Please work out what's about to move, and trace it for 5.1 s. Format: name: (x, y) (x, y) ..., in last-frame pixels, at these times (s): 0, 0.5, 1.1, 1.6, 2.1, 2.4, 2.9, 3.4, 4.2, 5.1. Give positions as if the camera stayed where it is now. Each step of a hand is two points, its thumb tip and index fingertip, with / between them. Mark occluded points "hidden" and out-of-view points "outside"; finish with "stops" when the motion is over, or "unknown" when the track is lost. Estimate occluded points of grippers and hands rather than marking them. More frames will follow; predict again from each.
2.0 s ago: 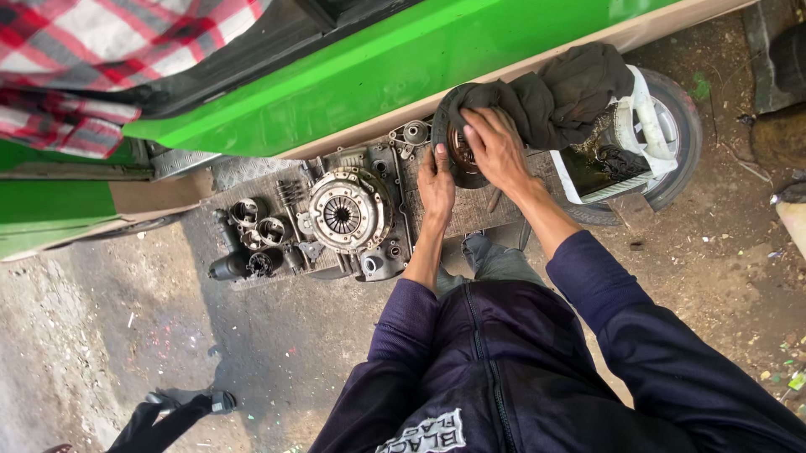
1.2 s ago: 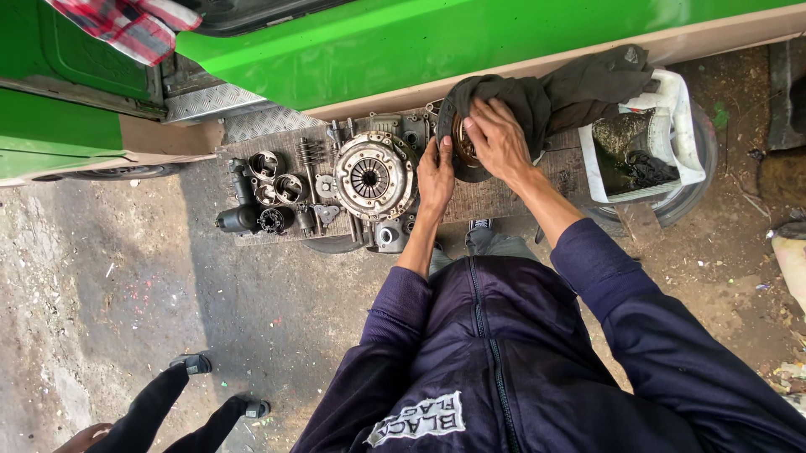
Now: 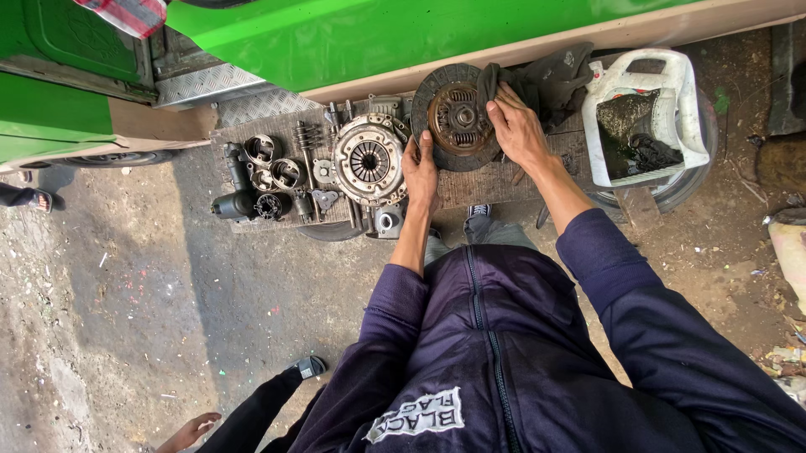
round clutch friction disc: (462, 117) (449, 114) (435, 109) (440, 112) (476, 149) (475, 152) (439, 111) (451, 102) (473, 159) (451, 147)
dark grey rag: (542, 88) (539, 97) (532, 104) (531, 110) (535, 91) (532, 88) (531, 107) (531, 101) (539, 92) (528, 100)
left hand: (426, 135)/(411, 137) (418, 141)/(407, 145) (407, 137)/(412, 136) (414, 141)/(410, 139) (435, 150)/(430, 145) (436, 152)/(426, 150) (413, 139)/(406, 138) (427, 145)/(429, 133) (444, 128)/(449, 133) (406, 136)/(414, 141)
right hand: (493, 102)/(491, 91) (487, 127)/(486, 113) (482, 150)/(479, 146) (470, 160)/(467, 146) (477, 121)/(475, 117) (488, 133)/(487, 128) (475, 147)/(472, 148) (488, 120)/(482, 116) (503, 116)/(506, 131) (495, 141)/(487, 127)

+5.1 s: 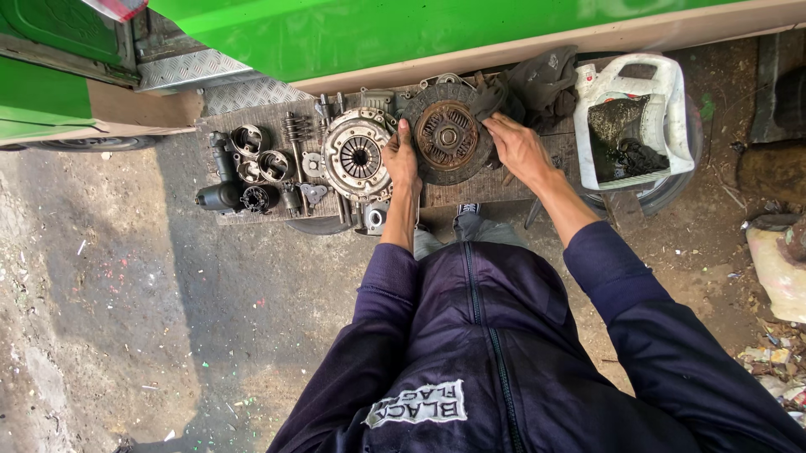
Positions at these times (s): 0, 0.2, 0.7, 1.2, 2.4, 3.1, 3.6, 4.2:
round clutch friction disc: (448, 135) (441, 128) (449, 129) (461, 152) (450, 149) (463, 162) (456, 151) (444, 135)
dark grey rag: (529, 88) (527, 92) (533, 94) (527, 99) (517, 104) (530, 98) (532, 100) (525, 102)
left hand: (403, 123)/(410, 128) (390, 124)/(406, 129) (402, 133)/(418, 133) (419, 144)/(432, 152) (435, 142)/(437, 158) (437, 138)/(440, 154) (419, 136)/(423, 148) (417, 140)/(418, 151)
right hand: (494, 130)/(486, 116) (486, 153)/(477, 137) (482, 165)/(484, 148) (474, 147)/(476, 128) (457, 177)/(452, 160) (485, 134)/(484, 136) (488, 140)/(486, 152) (455, 172)/(450, 173)

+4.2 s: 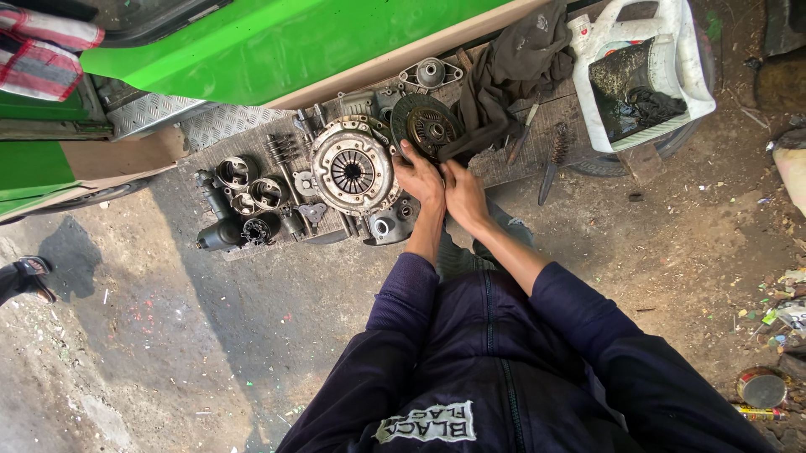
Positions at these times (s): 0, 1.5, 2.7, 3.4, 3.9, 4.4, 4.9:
round clutch friction disc: (431, 128) (454, 168) (438, 181) (437, 176) (425, 157) (441, 151) (449, 145)
dark grey rag: (510, 76) (506, 114) (494, 127) (495, 121) (508, 100) (517, 80) (573, 67)
left hand: (404, 141)/(408, 149) (450, 199)/(427, 172) (433, 203)/(420, 194) (427, 197)/(416, 188) (403, 181)/(391, 175) (417, 168)/(407, 161) (430, 158)/(421, 148)
right hand: (449, 164)/(445, 165) (472, 191)/(474, 183) (438, 189)/(437, 177) (439, 202)/(436, 189) (479, 161)/(489, 137) (489, 122)/(509, 91) (584, 71)/(650, 42)

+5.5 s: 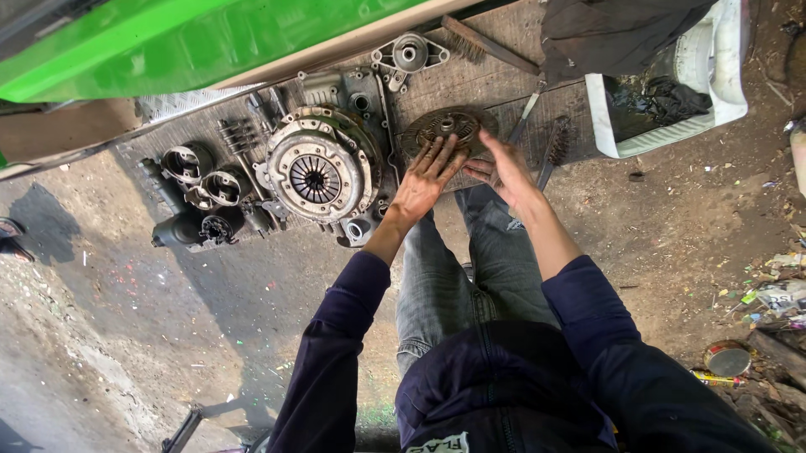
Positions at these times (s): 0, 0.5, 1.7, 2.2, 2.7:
left hand: (438, 171)/(467, 148) (438, 174)/(450, 143) (451, 161)/(441, 133) (451, 152)/(438, 123) (451, 153)/(438, 122)
right hand: (487, 139)/(482, 144) (475, 168)/(472, 168) (454, 147)/(460, 128) (450, 135)/(459, 118) (449, 132)/(457, 119)

